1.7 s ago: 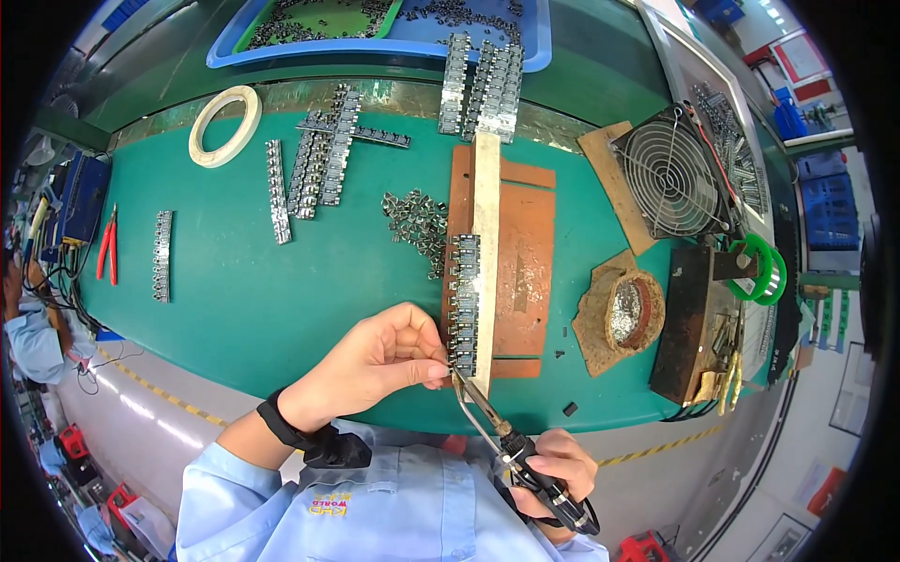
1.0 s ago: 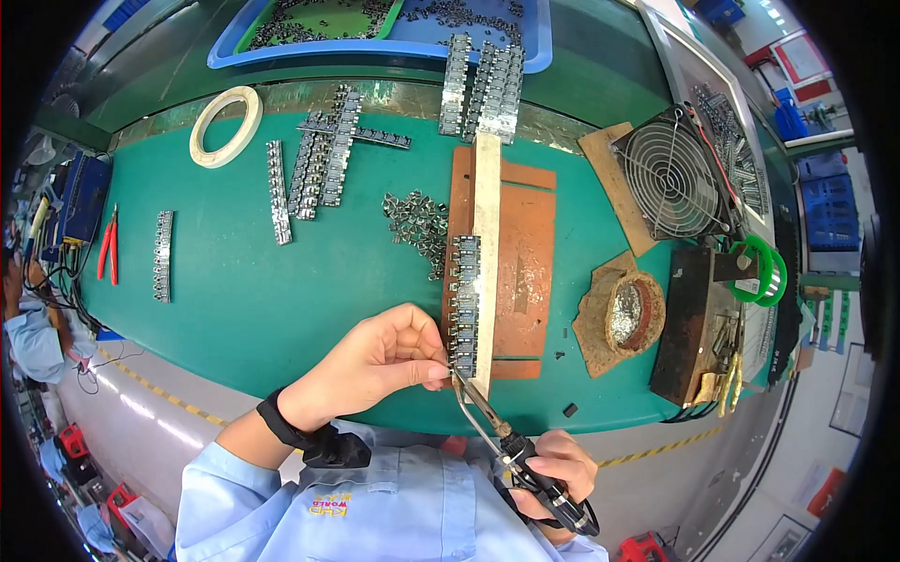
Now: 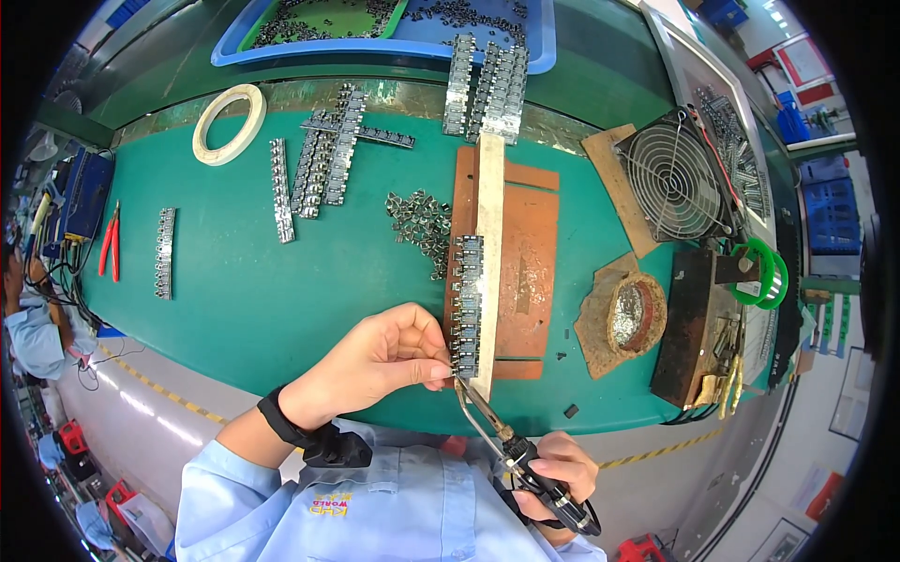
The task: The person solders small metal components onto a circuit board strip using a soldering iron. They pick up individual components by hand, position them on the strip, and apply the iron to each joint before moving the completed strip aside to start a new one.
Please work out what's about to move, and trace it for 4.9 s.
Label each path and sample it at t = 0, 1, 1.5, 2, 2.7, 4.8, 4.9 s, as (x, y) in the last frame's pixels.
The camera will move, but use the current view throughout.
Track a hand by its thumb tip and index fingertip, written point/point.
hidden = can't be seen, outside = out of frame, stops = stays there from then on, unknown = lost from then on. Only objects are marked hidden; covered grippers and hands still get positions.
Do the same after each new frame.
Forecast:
black soldering iron: (525, 458) (603, 409) (562, 384) stops
circuit board strip: (467, 305) (464, 305) (467, 300) (478, 300) (498, 299) stops
left hand: (446, 369)/(441, 351) (444, 368)/(437, 351) (448, 379)/(444, 367) (464, 377)/(464, 373) (484, 375)/(483, 367) (490, 365)/(482, 359) (489, 365)/(483, 358)
right hand: (508, 491)/(536, 461) (574, 425)/(612, 414) (531, 404)/(571, 391) stops

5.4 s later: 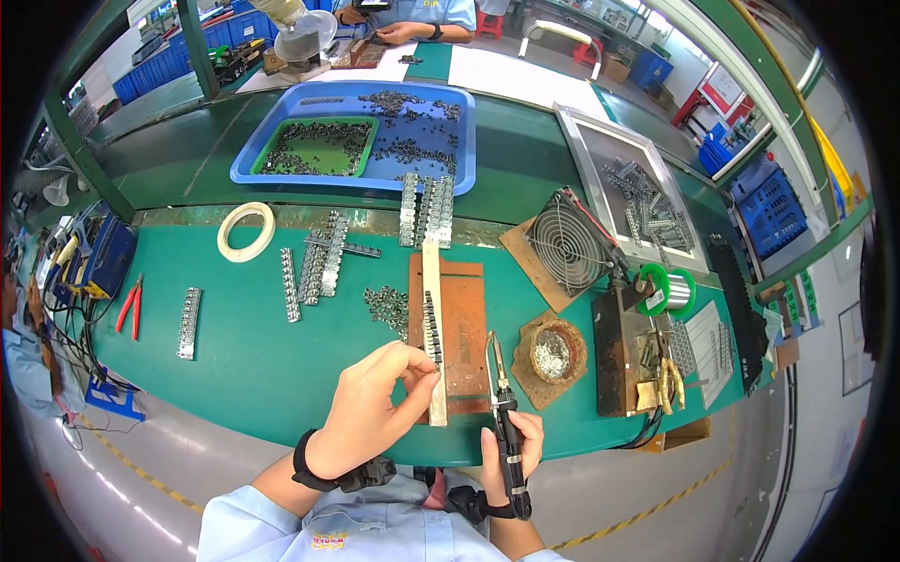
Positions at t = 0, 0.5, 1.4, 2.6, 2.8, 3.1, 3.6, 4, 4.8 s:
black soldering iron: (503, 413) (503, 414) (503, 414) (503, 416) (504, 415) (504, 415) (504, 414) (521, 417) (522, 417)
circuit board strip: (433, 329) (434, 330) (436, 333) (437, 332) (437, 333) (427, 339) (448, 364) (462, 361) (472, 356)
left hand: (431, 377)/(426, 368) (428, 382)/(425, 373) (436, 382)/(430, 373) (435, 378)/(424, 358) (434, 379)/(423, 360) (427, 391)/(417, 364) (422, 384)/(405, 351) (469, 423)/(464, 398) (465, 412)/(476, 399)

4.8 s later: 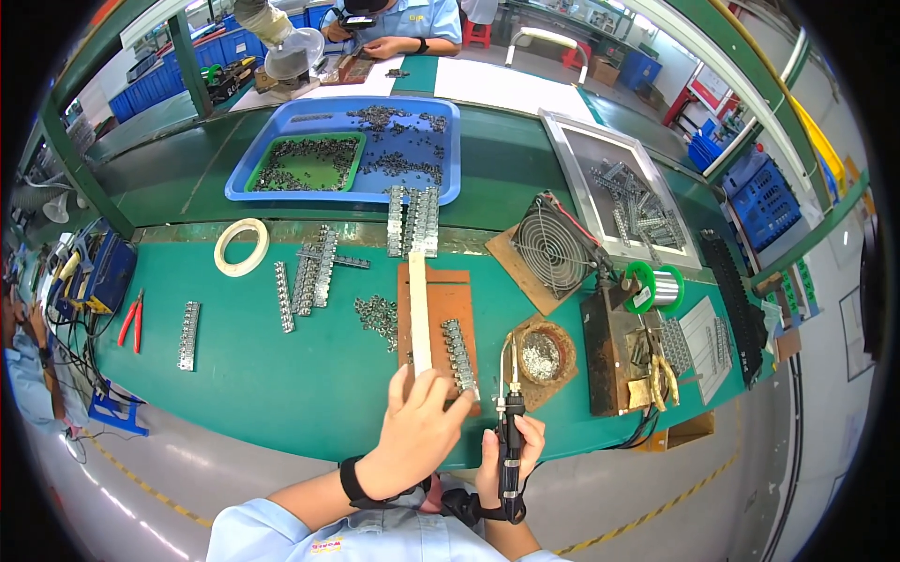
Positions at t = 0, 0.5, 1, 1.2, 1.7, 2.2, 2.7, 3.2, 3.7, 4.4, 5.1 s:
black soldering iron: (512, 419) (514, 418) (519, 415) (526, 422) (521, 436) (519, 431) (485, 424) stops
circuit board strip: (460, 360) (464, 366) (445, 409) (435, 430) (432, 446) (426, 440) (377, 393) (384, 370) (381, 372) (383, 377) (412, 382)
left hand: (455, 415)/(465, 402) (451, 417)/(459, 406) (394, 432)/(390, 421) (382, 449)/(374, 435) (387, 445)/(380, 426) (385, 440)/(382, 436) (353, 375)/(366, 369) (356, 363)/(375, 354) (353, 368)/(372, 357) (355, 369)/(371, 361) (375, 385)/(379, 376)
right hand: (487, 432)/(517, 419) (487, 432)/(520, 420) (486, 432)/(522, 413) (493, 445)/(532, 418) (472, 465)/(525, 440) (472, 463)/(527, 431) (427, 468)/(480, 435) (468, 431)/(494, 415) stops

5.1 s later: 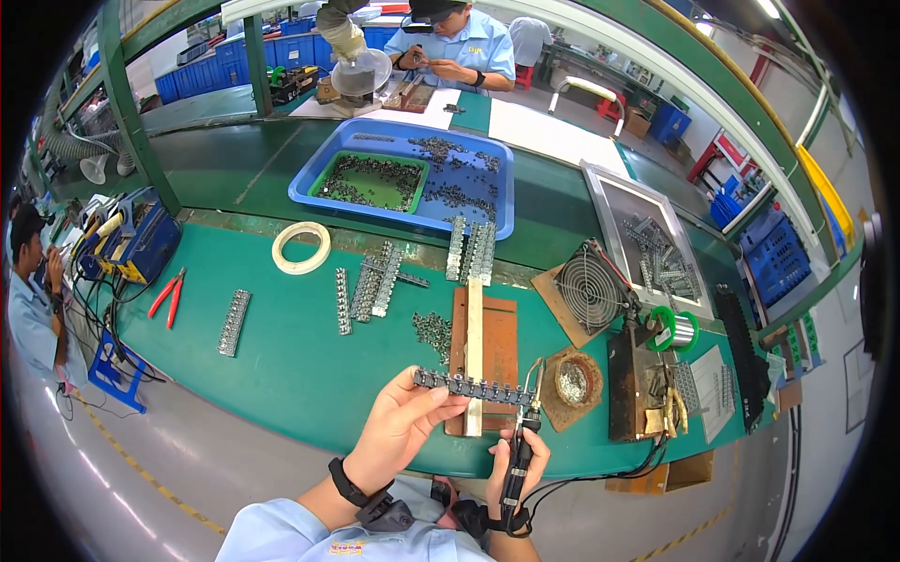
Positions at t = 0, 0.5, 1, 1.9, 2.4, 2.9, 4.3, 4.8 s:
circuit board strip: (474, 388) (470, 404) (475, 412) (276, 353) (285, 357) (285, 355) (248, 323) (248, 323)
circuit board strip: (342, 301) (342, 301) (342, 301) (342, 301) (342, 301) (342, 301) (356, 315) (479, 379)
left hand: (440, 388)/(444, 380) (452, 427)/(448, 420) (457, 435)/(454, 426) (265, 383)/(257, 386) (280, 380)/(268, 365) (280, 380)/(267, 364) (343, 341)/(339, 332) (459, 411)/(457, 406)

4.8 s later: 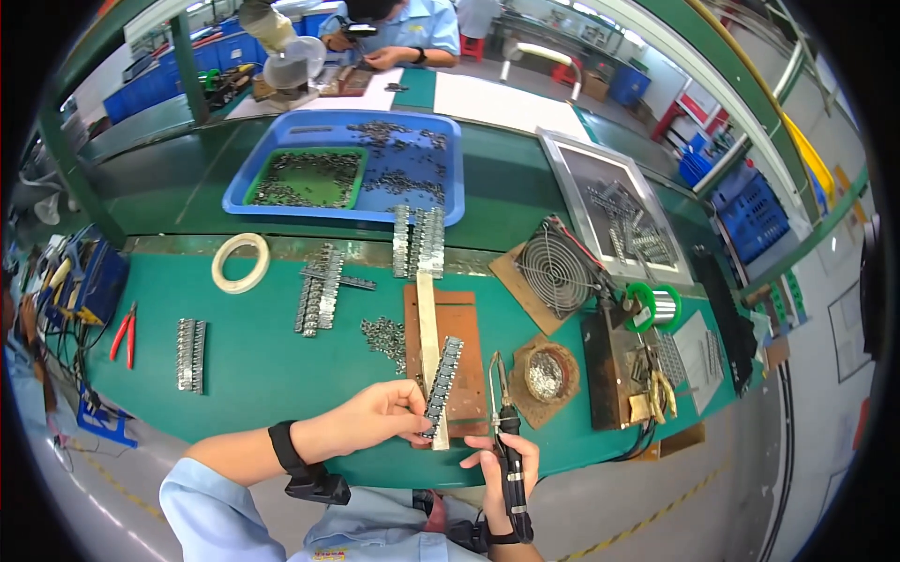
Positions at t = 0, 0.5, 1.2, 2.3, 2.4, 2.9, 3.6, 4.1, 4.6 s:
black soldering iron: (508, 436) (486, 420) (488, 413) (489, 408) (484, 410) (480, 402) (502, 398) (510, 393) (506, 425)
circuit board strip: (442, 386) (428, 441) (439, 411) (424, 391) (424, 391) (427, 384) stops
small metal component: hidden hidden hidden hidden hidden hidden hidden (382, 338) (414, 394)
left hand: (424, 424)/(422, 418) (413, 412)/(421, 414) (420, 399)/(423, 403) (428, 394)/(420, 403) (427, 394)/(421, 403) (423, 392)/(425, 363) (352, 332)/(365, 319) (368, 342)/(372, 330) (406, 396)/(412, 391)
right hand: (480, 457)/(502, 436) (453, 448)/(485, 422) (446, 444)/(477, 418) (456, 435)/(476, 417) (447, 435)/(470, 417) (439, 428)/(466, 407) (479, 429)/(501, 401) (490, 426)/(509, 399) (486, 462)/(504, 432)

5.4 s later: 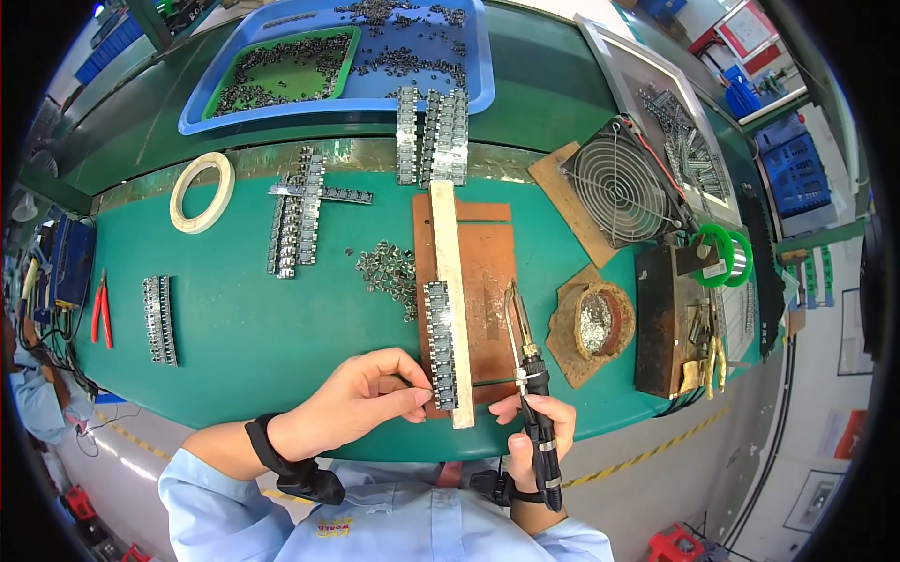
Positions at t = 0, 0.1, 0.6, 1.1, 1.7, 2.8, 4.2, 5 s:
black soldering iron: (536, 391) (535, 390) (533, 394) (534, 392) (534, 393) (535, 392) (514, 467) (515, 471)
right hand: (509, 443)/(531, 395) (511, 442)/(532, 395) (509, 445)/(531, 396) (510, 445)/(531, 396) (510, 446)/(532, 396) (514, 451)/(535, 396) (498, 499)/(519, 463) (501, 504)/(521, 467)

